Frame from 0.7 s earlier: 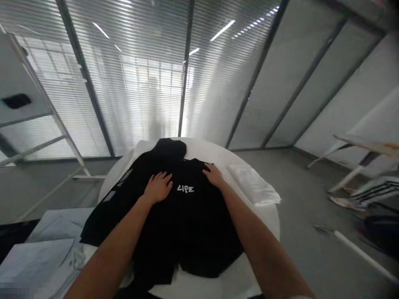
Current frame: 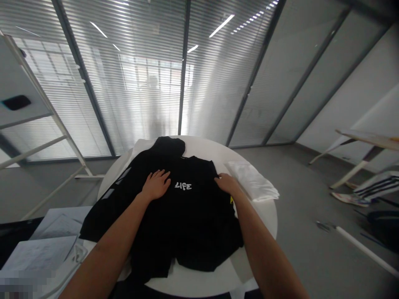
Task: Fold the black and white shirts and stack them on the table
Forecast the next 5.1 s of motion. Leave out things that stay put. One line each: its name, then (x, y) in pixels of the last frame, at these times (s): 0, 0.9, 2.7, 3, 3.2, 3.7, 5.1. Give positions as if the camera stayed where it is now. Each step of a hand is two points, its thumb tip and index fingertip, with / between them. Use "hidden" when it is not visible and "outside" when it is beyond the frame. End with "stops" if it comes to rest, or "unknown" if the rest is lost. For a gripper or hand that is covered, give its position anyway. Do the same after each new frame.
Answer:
black T-shirt with yellow and white print: (190, 214) (194, 217) (176, 213) (174, 213) (172, 216) (174, 210) (186, 206)
right hand: (216, 178)/(217, 178) (204, 178)/(199, 173) (158, 186)/(160, 189) (149, 194)/(152, 197) (148, 198)/(148, 202) (175, 174)/(172, 175) (206, 165)/(206, 159)

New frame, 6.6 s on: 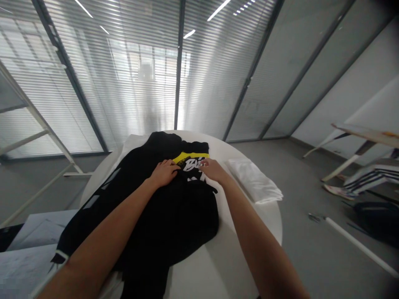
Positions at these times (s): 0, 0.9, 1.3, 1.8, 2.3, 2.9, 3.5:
left hand: (176, 172)/(181, 169) (173, 165)/(177, 163) (174, 165)/(175, 161) (180, 166)/(185, 173) (163, 171)/(166, 169) (171, 178)/(169, 174) (156, 189)/(157, 183)
right hand: (199, 167)/(199, 165) (203, 198)/(195, 195) (194, 198)/(184, 190) (192, 196)/(179, 179) (191, 215)/(172, 196) (193, 196)/(187, 196) (200, 181)/(198, 182)

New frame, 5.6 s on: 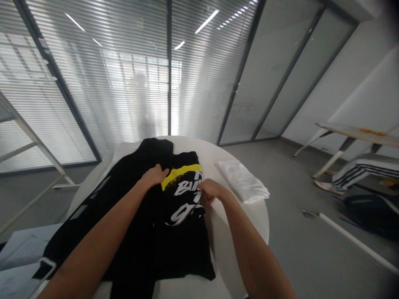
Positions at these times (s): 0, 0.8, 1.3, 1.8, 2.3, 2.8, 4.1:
left hand: (169, 170)/(162, 174) (168, 182)/(165, 179) (162, 191)/(163, 192) (161, 193)/(161, 194) (156, 193)/(156, 195) (155, 194)/(154, 196) (157, 185)/(153, 195)
right hand: (198, 187)/(201, 194) (195, 180)/(196, 183) unknown

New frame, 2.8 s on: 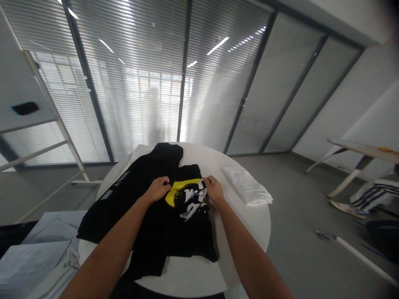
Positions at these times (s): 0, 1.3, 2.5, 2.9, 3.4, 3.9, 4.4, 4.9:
left hand: (168, 187)/(167, 188) (171, 179)/(166, 187) (171, 179)/(166, 188) (173, 175)/(171, 183) (177, 175)/(175, 176) (175, 171)/(174, 172) stops
right hand: (205, 178)/(204, 183) (202, 181)/(203, 189) (200, 181)/(203, 190) (200, 181)/(202, 189) (205, 182)/(205, 176) (198, 172)/(199, 179) (201, 174)/(199, 174) (201, 172)/(198, 172)

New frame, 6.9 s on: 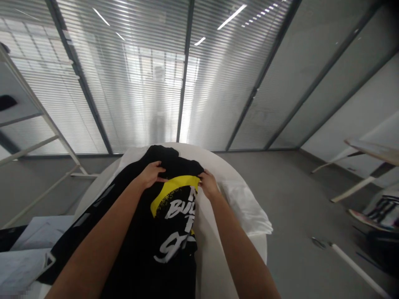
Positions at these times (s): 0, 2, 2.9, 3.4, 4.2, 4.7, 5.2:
left hand: (168, 171)/(167, 167) (161, 177)/(162, 173) (162, 183)/(166, 170) (161, 180)/(166, 172) (163, 180)/(162, 168) stops

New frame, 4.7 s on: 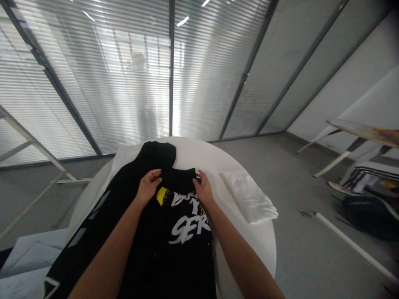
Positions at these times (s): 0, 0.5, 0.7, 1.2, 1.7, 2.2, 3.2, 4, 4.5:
black T-shirt with yellow and white print: (182, 237) (181, 237) (182, 236) (181, 230) (182, 228) (182, 229) (184, 226) (188, 213) (187, 213)
left hand: (163, 178)/(161, 170) (165, 177)/(162, 172) (165, 179)/(164, 173) (160, 174)/(158, 166) (158, 177)/(156, 177) (154, 183)/(159, 183) (165, 178)/(163, 174) (179, 193)/(177, 196) (181, 195)/(178, 197)
right hand: (194, 179)/(197, 170) (193, 180)/(192, 175) (194, 178)/(192, 174) (197, 172)/(198, 170) (200, 175)/(201, 173) (200, 180)/(198, 181) (196, 172)/(198, 169) (201, 171)/(198, 168) (183, 185)/(180, 185)

